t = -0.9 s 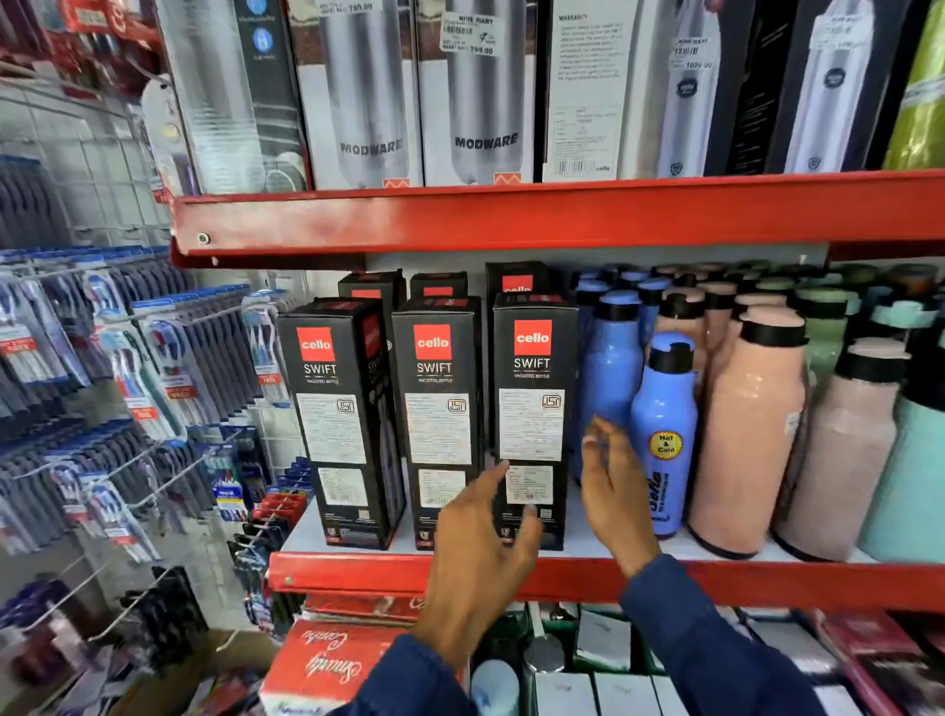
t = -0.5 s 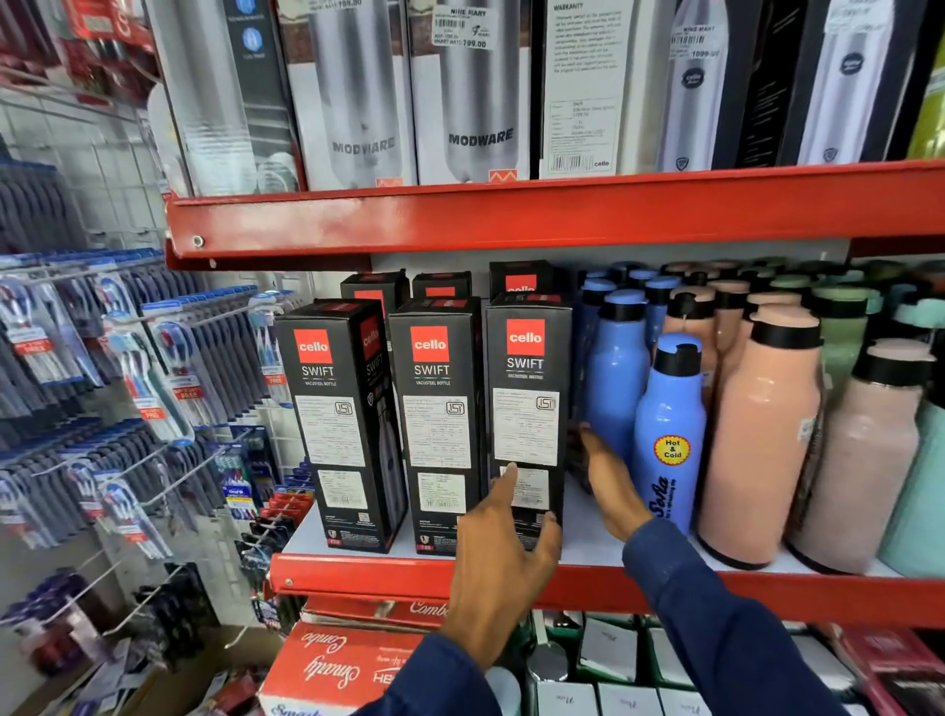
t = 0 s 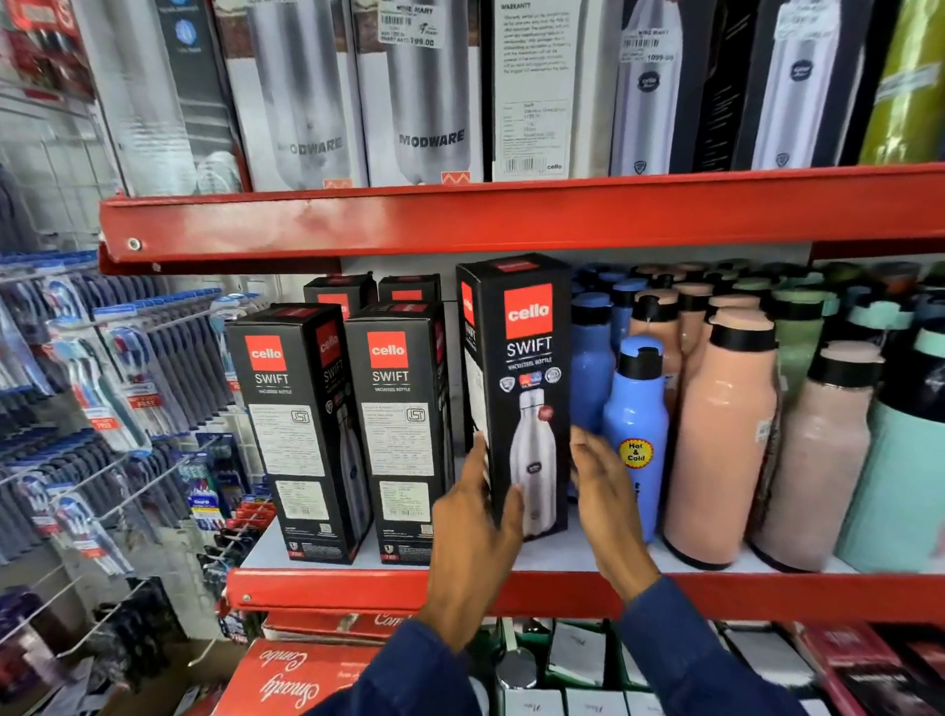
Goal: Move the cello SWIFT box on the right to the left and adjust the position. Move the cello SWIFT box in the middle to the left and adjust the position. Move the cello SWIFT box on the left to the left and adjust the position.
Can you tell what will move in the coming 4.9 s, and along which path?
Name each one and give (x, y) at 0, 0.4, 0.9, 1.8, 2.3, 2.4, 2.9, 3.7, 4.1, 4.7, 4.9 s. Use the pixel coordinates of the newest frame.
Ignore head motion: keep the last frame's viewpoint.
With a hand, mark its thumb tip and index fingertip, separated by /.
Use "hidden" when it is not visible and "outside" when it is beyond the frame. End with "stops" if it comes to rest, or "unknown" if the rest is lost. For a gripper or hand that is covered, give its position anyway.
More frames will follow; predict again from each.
black cello SWIFT bottle box: (517, 402) (519, 436) stops
black cello SWIFT bottle box: (402, 433) (402, 433) (402, 433) (371, 415) (384, 421) (395, 414) (407, 437) stops
black cello SWIFT bottle box: (301, 434) (301, 434) (301, 434) (301, 434) (301, 434) (301, 434) (301, 434) (303, 429) (250, 417) (293, 429) (283, 426)
left hand: (519, 481)/(482, 424) (486, 498)/(481, 449) (435, 530)/(428, 496) (396, 488)/(341, 444) (347, 483)/(340, 427) (353, 471)/(352, 420) (376, 500)/(370, 450) (288, 480)/(282, 456) (260, 485)/(231, 445) (260, 489)/(266, 440) (254, 500)/(261, 446)
right hand: (568, 440)/(556, 424) (556, 490)/(552, 464) (565, 519)/(554, 479) (436, 518)/(422, 471) (407, 504)/(420, 458) (416, 499)/(434, 453) (437, 517)/(446, 470) (324, 513)/(335, 462) (302, 497)/(306, 453) (298, 497)/(319, 465) (302, 499)/(317, 465)

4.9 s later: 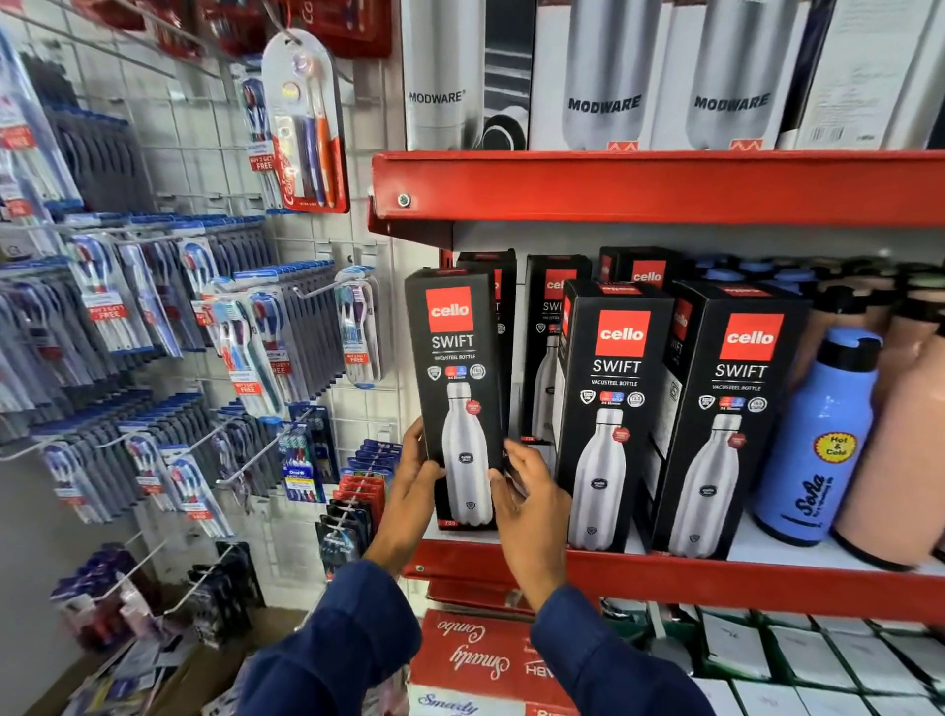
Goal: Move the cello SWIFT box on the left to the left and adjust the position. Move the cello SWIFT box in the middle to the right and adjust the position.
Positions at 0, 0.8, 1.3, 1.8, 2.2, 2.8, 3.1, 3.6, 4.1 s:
left hand: (437, 471)/(436, 417) (452, 501)/(450, 464) (450, 516)/(444, 478) (546, 538)/(543, 503) (576, 528)/(563, 487) (556, 533)/(541, 491) (657, 538)/(656, 502) (689, 538)/(653, 489) (684, 541)/(651, 489)
right hand: (493, 473)/(504, 440) (502, 516)/(509, 478) (511, 543)/(508, 493) (629, 550)/(641, 517) (623, 539)/(635, 501) (644, 556)/(643, 515) (741, 545)/(758, 519) (734, 544)/(724, 497) (730, 546)/(732, 499)

